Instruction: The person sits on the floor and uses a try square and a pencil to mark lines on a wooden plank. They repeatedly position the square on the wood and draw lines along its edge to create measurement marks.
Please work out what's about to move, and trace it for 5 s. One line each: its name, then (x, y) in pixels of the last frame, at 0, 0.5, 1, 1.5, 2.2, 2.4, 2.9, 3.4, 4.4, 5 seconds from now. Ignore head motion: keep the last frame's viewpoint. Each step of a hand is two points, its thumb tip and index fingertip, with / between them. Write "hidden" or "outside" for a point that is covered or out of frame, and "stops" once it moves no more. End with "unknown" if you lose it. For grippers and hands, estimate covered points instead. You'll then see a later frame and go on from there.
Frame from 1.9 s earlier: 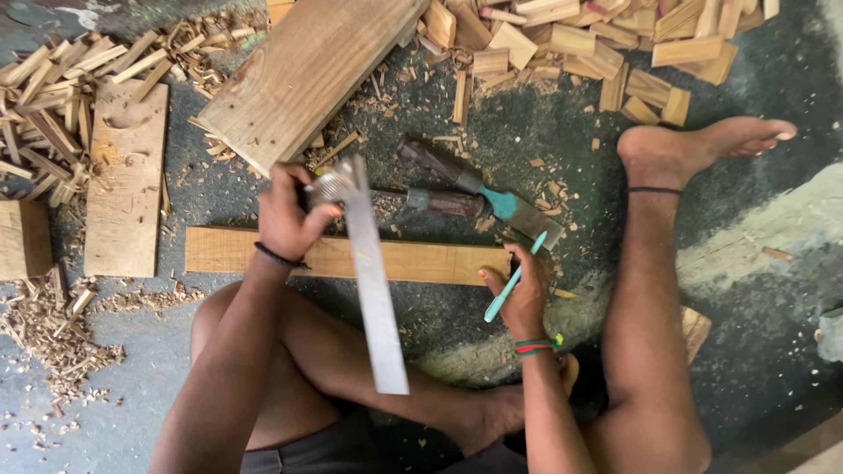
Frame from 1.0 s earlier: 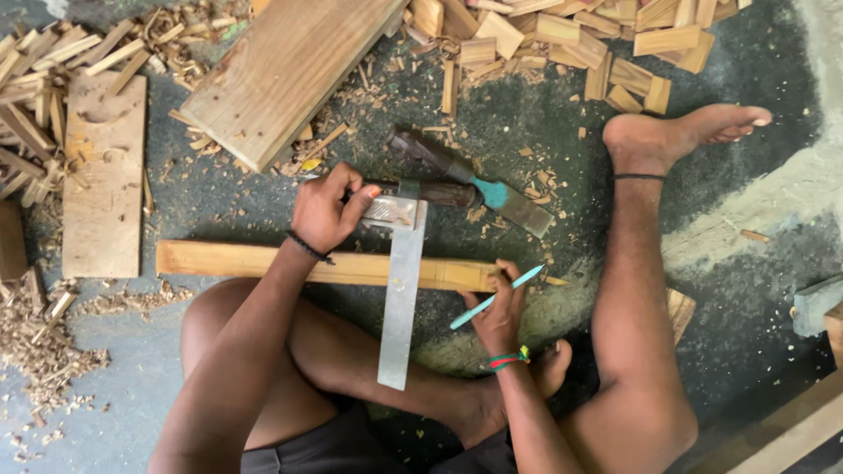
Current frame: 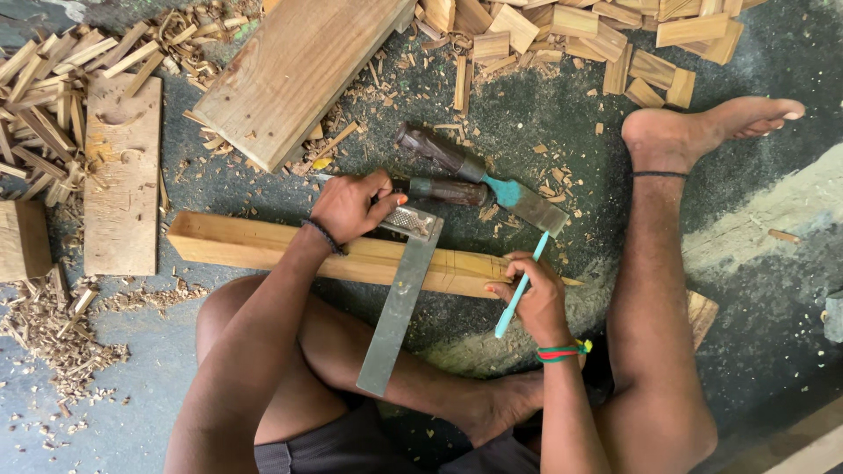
metal try square: (408, 280) (409, 276) (409, 275) (410, 276) (410, 259) (421, 245) (443, 262) (447, 264) (450, 251) (456, 253)
turquoise pen: (522, 284) (522, 283) (521, 285) (523, 287) (524, 284) (522, 284) (529, 265) (513, 287) (505, 259) (508, 262)
long narrow wooden plank: (345, 255) (346, 253) (346, 252) (348, 251) (346, 245) (349, 242) (348, 239) (335, 247) (336, 228) (333, 220)
left hand: (403, 199)/(377, 197) (403, 199)/(378, 197) (404, 202)/(379, 198) (407, 200)/(382, 196) (396, 184)/(375, 184) (397, 175)/(373, 180) (422, 195)/(398, 197) (422, 199)/(399, 198) (423, 188)/(404, 186) (430, 211)/(432, 195)
right hand: (488, 287)/(512, 272) (489, 277)/(509, 253) (489, 279)/(509, 261) (489, 279)/(518, 271) (493, 273)/(517, 252) (493, 271)/(513, 253) (491, 271)/(518, 227) (476, 288)/(505, 258) (484, 252)/(503, 226) (488, 254)/(503, 232)

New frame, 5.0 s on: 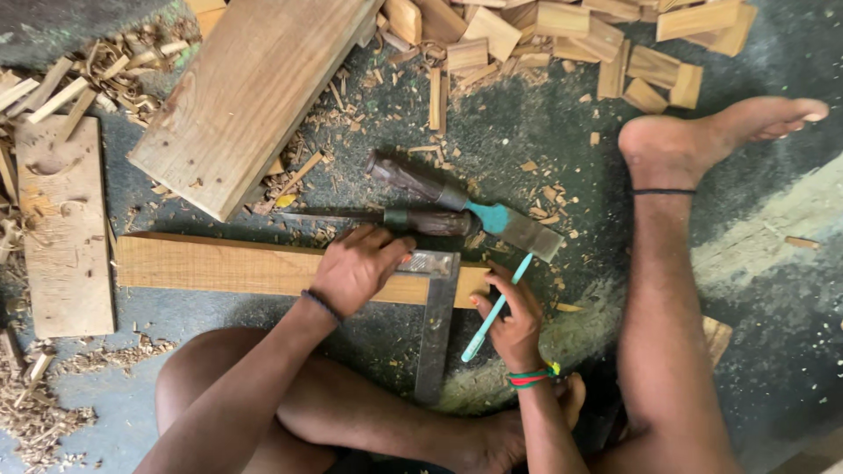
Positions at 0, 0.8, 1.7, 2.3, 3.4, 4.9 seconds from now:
metal try square: (439, 305) (443, 318) (446, 317) (452, 311) (457, 311) (462, 310)
turquoise pen: (497, 308) (488, 321) (494, 318) (498, 311) (528, 313) (525, 338)
long narrow wooden plank: (306, 273) (307, 285) (299, 302) (306, 301) (310, 304) (316, 305)
left hand: (408, 260)/(410, 243) (412, 264)/(415, 246) (412, 334)/(428, 272) (422, 333)/(436, 268) (431, 326)/(441, 265) (437, 321)/(445, 263)
right hand: (475, 298)/(490, 276) (458, 333)/(480, 280) (477, 331)/(483, 278) (479, 323)/(488, 272) (495, 304)/(519, 267) (496, 302)/(497, 290)

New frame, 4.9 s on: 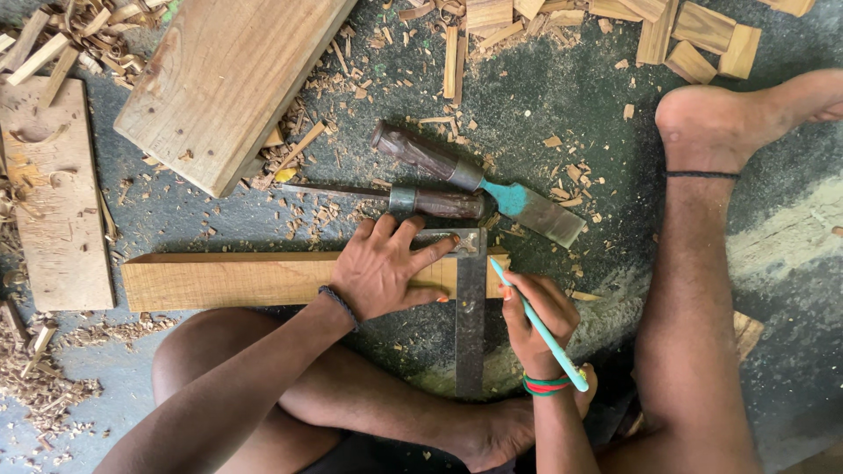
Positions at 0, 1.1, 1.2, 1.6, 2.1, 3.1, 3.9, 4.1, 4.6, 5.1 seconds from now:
metal try square: (472, 290) (472, 297) (475, 290) (472, 292) (473, 289) (468, 302) (452, 304) (449, 303) (470, 299) (475, 295)
turquoise pen: (539, 324) (535, 368) (554, 355) (529, 323) (545, 345) (562, 305) (518, 308) (519, 305) (516, 302) (528, 290)
left hand: (444, 300)/(455, 239) (448, 300)/(455, 238) (448, 296)/(455, 237) (446, 298)/(457, 235) (448, 296)/(456, 231) (437, 265)/(424, 245) (432, 270)/(406, 247) (433, 262)/(407, 243) (447, 239)/(428, 229) (456, 274)/(447, 210)
right hand: (509, 284)/(511, 271) (501, 333)/(501, 324) (524, 321)/(523, 312) (509, 296)/(514, 280) (518, 318)/(517, 307) (534, 282)/(554, 256) (499, 291)/(518, 294) (504, 287)/(521, 288) (503, 280)/(511, 275) (511, 273)/(525, 248)

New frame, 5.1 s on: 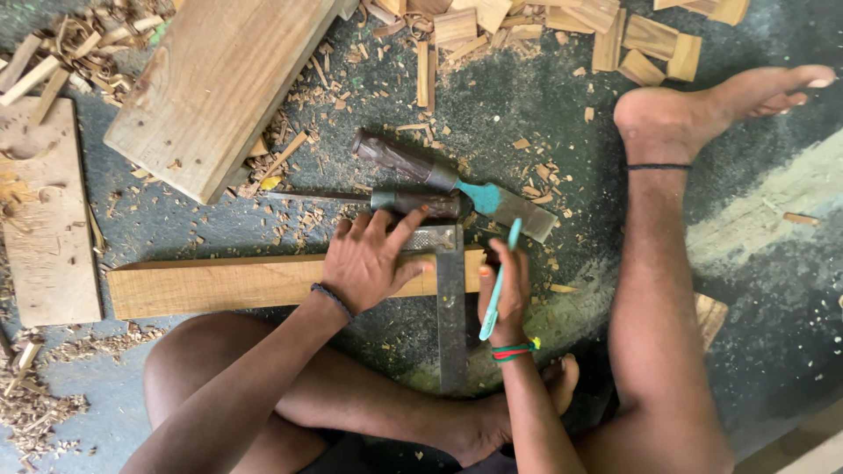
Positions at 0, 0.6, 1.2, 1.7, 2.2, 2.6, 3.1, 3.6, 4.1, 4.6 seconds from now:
left hand: (432, 266)/(420, 206) (420, 280)/(430, 231) (418, 282)/(437, 238) (430, 280)/(443, 236) (426, 279)/(436, 235) (426, 273)/(433, 232) stops
right hand: (484, 263)/(495, 240) (467, 305)/(494, 242) (480, 292)/(483, 241) (478, 296)/(481, 242) (465, 295)/(471, 241) (465, 294)/(472, 240) (462, 294)/(473, 237) (463, 292)/(473, 238) stops

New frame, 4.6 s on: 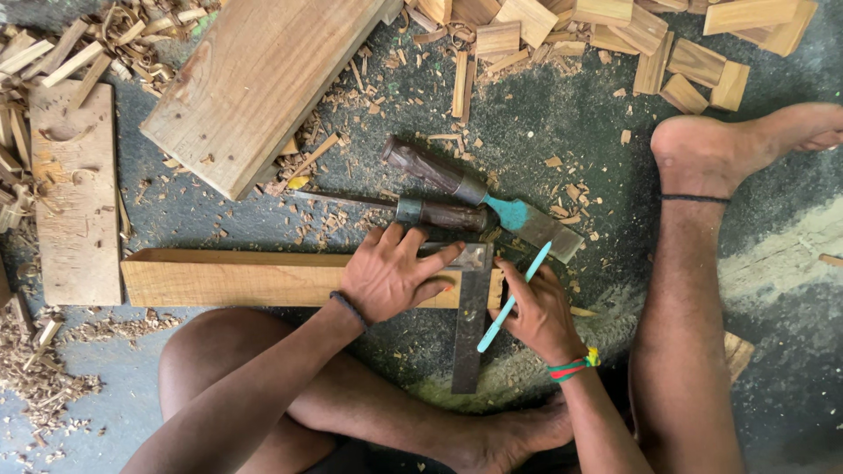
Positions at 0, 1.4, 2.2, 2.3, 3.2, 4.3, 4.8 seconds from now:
metal try square: (473, 299) (472, 297) (473, 296) (472, 298) (470, 306) (469, 291) (479, 278)
turquoise pen: (514, 298) (511, 298) (513, 292) (514, 293) (556, 345) (551, 328) (542, 319)
long narrow wooden plank: (314, 279) (315, 281) (315, 280) (315, 283) (311, 284) (311, 274) (321, 257)
left hand: (450, 290)/(461, 246) (450, 286)/(455, 241) (450, 283)/(454, 236) (450, 283)/(453, 236) (448, 285)/(452, 238) (447, 281)/(449, 234) (454, 276)/(458, 233)
right hand: (490, 310)/(499, 257) (488, 310)/(498, 256) (490, 307)/(500, 252) (491, 306)/(501, 253) (530, 305)/(524, 290) (527, 296)/(535, 277) (523, 307)/(532, 284)

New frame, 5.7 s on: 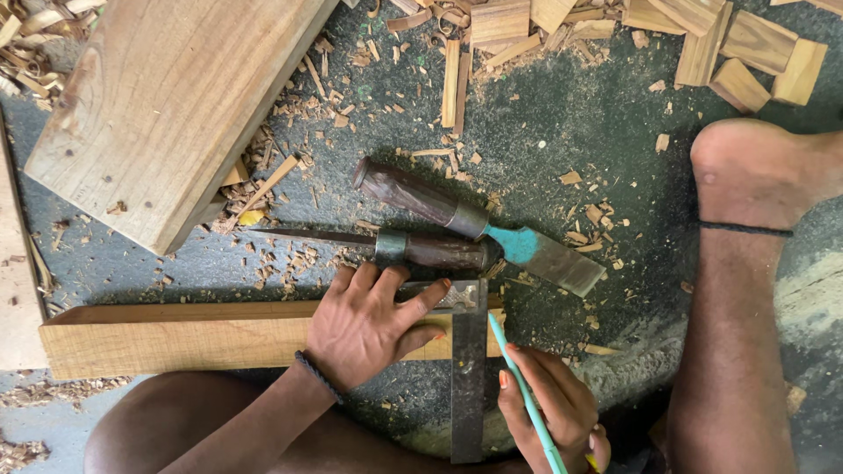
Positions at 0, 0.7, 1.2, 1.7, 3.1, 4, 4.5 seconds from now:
turquoise pen: (526, 394) (511, 398) (512, 399) (518, 412) (541, 427) (539, 426) (540, 396)
right hand: (506, 370)/(516, 344) (496, 374)/(507, 350) (495, 370)/(504, 348) (502, 370)/(505, 348) (511, 379)/(512, 363) (515, 381)/(512, 367) (516, 352)/(514, 343)

